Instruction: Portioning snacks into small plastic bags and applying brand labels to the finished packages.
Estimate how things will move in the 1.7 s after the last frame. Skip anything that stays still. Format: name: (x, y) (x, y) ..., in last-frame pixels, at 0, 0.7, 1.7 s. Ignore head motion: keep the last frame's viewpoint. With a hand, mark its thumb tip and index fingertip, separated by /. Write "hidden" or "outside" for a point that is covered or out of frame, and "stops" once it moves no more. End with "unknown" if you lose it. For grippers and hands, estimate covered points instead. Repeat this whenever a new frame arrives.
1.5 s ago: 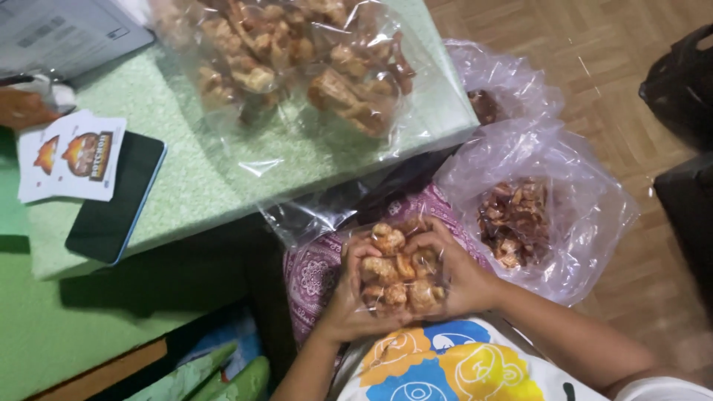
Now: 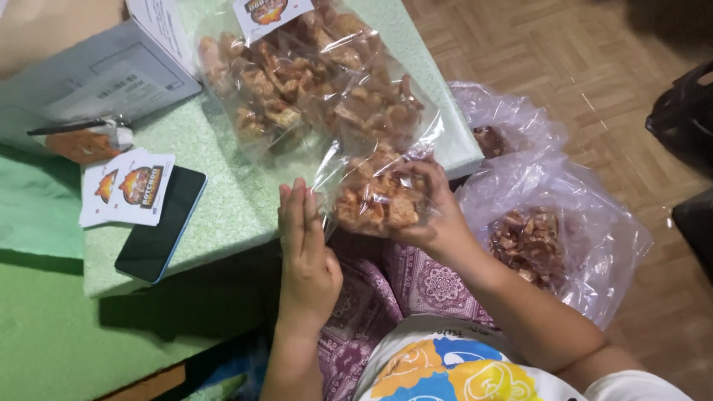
small clear bag of snacks: (381, 195) (368, 194) (331, 178)
left hand: (313, 240)/(314, 189) (325, 248)/(313, 190) (343, 242)/(352, 200)
right hand: (379, 236)/(398, 174) (361, 232)/(384, 174) (330, 218)/(339, 165)

